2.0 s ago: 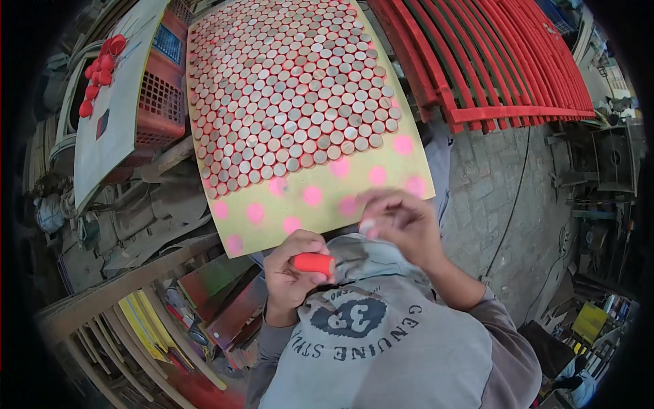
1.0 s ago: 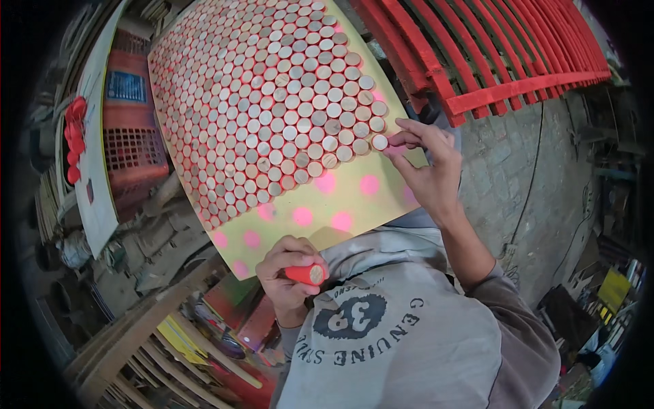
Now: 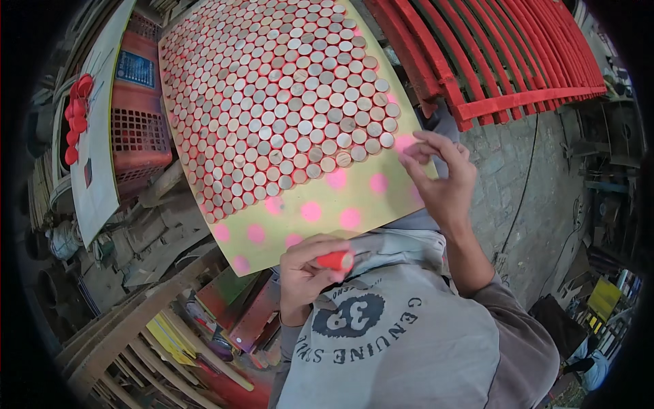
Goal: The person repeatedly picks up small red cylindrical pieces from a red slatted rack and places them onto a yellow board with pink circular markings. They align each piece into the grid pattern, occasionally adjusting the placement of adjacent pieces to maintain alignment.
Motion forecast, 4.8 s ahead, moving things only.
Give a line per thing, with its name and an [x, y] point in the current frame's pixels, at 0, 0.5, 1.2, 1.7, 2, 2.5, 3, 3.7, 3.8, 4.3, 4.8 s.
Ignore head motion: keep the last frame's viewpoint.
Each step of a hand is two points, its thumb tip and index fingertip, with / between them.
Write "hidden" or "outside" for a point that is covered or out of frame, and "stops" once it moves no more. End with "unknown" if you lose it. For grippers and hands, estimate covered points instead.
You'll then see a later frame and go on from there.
red-sided wooden disc: hidden hidden hidden hidden hidden hidden hidden hidden hidden [364, 223] [397, 171]
stack of red-sided wooden discs: [335, 261] [348, 226] [355, 203] [344, 214] [329, 206] [317, 210] [305, 207] [350, 223] [354, 224] [349, 223] [341, 226]
left hand: [341, 275]/[342, 240] [355, 236]/[344, 202] [356, 212]/[343, 166] [344, 222]/[336, 180] [330, 213]/[322, 177] [319, 214]/[313, 181] [309, 213]/[307, 184] [355, 234]/[355, 206] [356, 233]/[357, 207] [366, 230]/[368, 207] [350, 233]/[354, 211]
right hand: [399, 166]/[410, 142] [376, 239]/[361, 211] [376, 201]/[362, 180] [379, 191]/[362, 173] [381, 190]/[367, 174] [398, 160]/[391, 153] [405, 157]/[398, 150] [365, 241]/[351, 215] [371, 232]/[356, 214] [373, 232]/[363, 210] [393, 190]/[395, 167]

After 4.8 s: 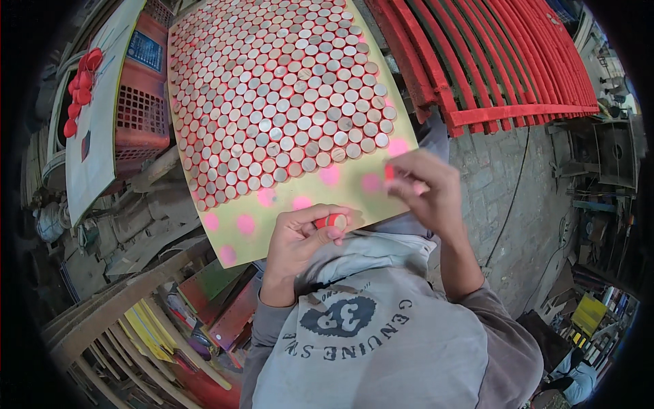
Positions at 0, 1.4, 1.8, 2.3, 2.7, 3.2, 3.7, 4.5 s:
red-sided wooden disc: [389, 172] [395, 136] stops
red-sided wooden disc: hidden hidden [396, 168] [395, 152] stops
stack of red-sided wooden discs: [331, 222] [327, 218] [341, 217] [335, 226] [334, 226] [335, 227] [333, 230] [362, 206]
left hand: [340, 229]/[345, 209] [331, 226]/[334, 203] [357, 224]/[354, 202] [347, 235]/[347, 213] [346, 236]/[346, 216] [346, 238]/[347, 217] [344, 241]/[345, 219] [366, 219]/[360, 184]
right hand: [384, 190]/[388, 168] [386, 184]/[393, 162] [384, 183]/[398, 160] [392, 169]/[403, 165] [391, 166]/[403, 160] [390, 168]/[401, 156] [374, 156]/[392, 111] [393, 196]/[403, 160]

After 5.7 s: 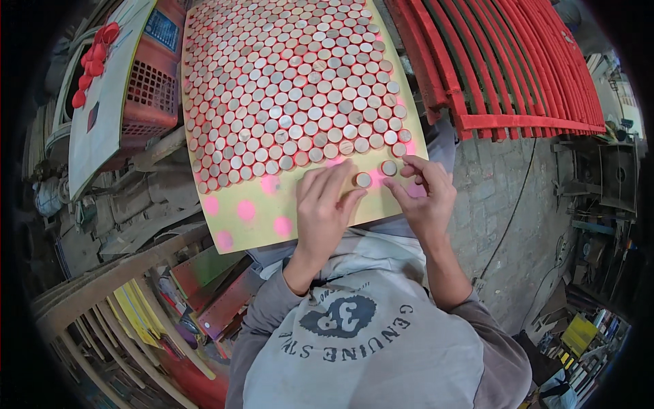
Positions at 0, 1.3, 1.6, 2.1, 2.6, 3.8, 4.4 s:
red-sided wooden disc: [388, 168] [386, 152] stops
stack of red-sided wooden discs: [363, 180] [372, 157] stops
left hand: [361, 189]/[349, 164] [366, 169]/[351, 138] [368, 167]/[356, 135] [372, 169]/[353, 134] [376, 168]/[357, 128] stops
right hand: [389, 182]/[403, 157] [385, 165]/[402, 164] [393, 165]/[412, 160] [395, 164]/[413, 150] [392, 165]/[411, 137] [399, 166]/[420, 139] [399, 162]/[415, 146]

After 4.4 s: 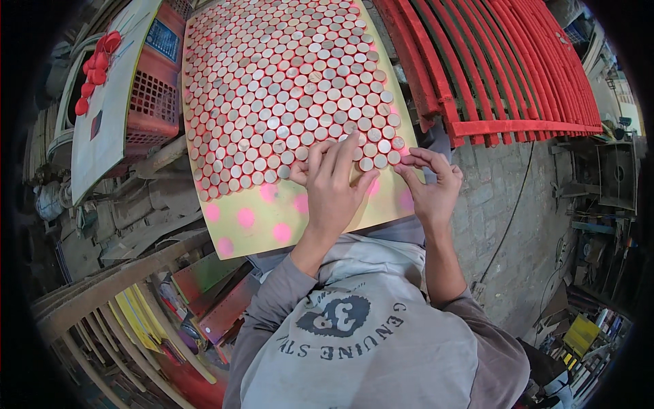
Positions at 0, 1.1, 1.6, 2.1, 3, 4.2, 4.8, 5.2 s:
left hand: [374, 175]/[355, 134] [376, 171]/[354, 130] [379, 173]/[355, 133] [369, 181]/[340, 138] [364, 177]/[338, 135] [309, 178]/[273, 145] [259, 198]/[191, 157] [267, 194]/[204, 139]
right hand: [394, 169]/[410, 153] [391, 170]/[407, 151] [391, 168]/[406, 150] [388, 173]/[407, 148] [393, 172]/[408, 142] [396, 170]/[409, 142] [327, 183]/[316, 150] [336, 170]/[333, 124]

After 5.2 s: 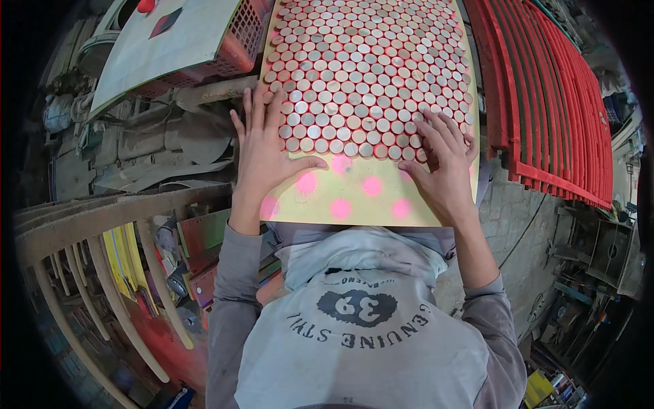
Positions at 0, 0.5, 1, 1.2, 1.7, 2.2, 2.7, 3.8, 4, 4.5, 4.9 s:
left hand: [324, 166]/[279, 87] [324, 162]/[284, 89] [353, 161]/[334, 96] [354, 161]/[334, 98] [351, 158]/[331, 98] [334, 161]/[304, 87] [358, 164]/[346, 97] [370, 167]/[348, 97] [366, 164]/[343, 95] [355, 165]/[336, 91] [304, 156]/[286, 85]
right hand: [403, 166]/[417, 124] [392, 172]/[409, 125] [366, 162]/[377, 112] [367, 163]/[377, 115] [364, 161]/[374, 115] [379, 170]/[399, 111] [405, 164]/[423, 119] [395, 166]/[411, 116] [405, 167]/[423, 117] [414, 168]/[433, 115] [418, 174]/[435, 118]

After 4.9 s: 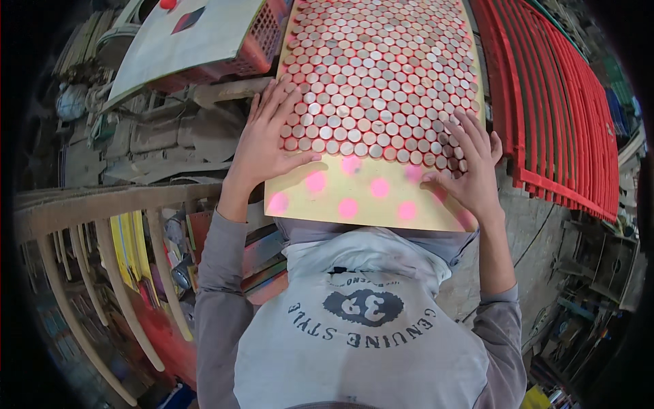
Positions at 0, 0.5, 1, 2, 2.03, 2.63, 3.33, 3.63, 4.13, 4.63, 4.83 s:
left hand: [315, 156]/[301, 86] [295, 169]/[257, 114] [299, 160]/[264, 113] [314, 159]/[275, 105] [315, 159]/[276, 105] [324, 157]/[281, 108] [300, 160]/[263, 114] [295, 153]/[264, 112] [299, 161]/[261, 115] [297, 173]/[292, 156] [337, 181]/[336, 168]
right hand: [425, 178]/[443, 124] [379, 170]/[377, 140] [379, 164]/[379, 141] [354, 161]/[363, 127] [354, 161]/[362, 127] [334, 159]/[341, 120] [368, 165]/[375, 123] [364, 162]/[370, 121] [419, 172]/[447, 128] [594, 158]/[609, 157] [584, 151]/[604, 160]

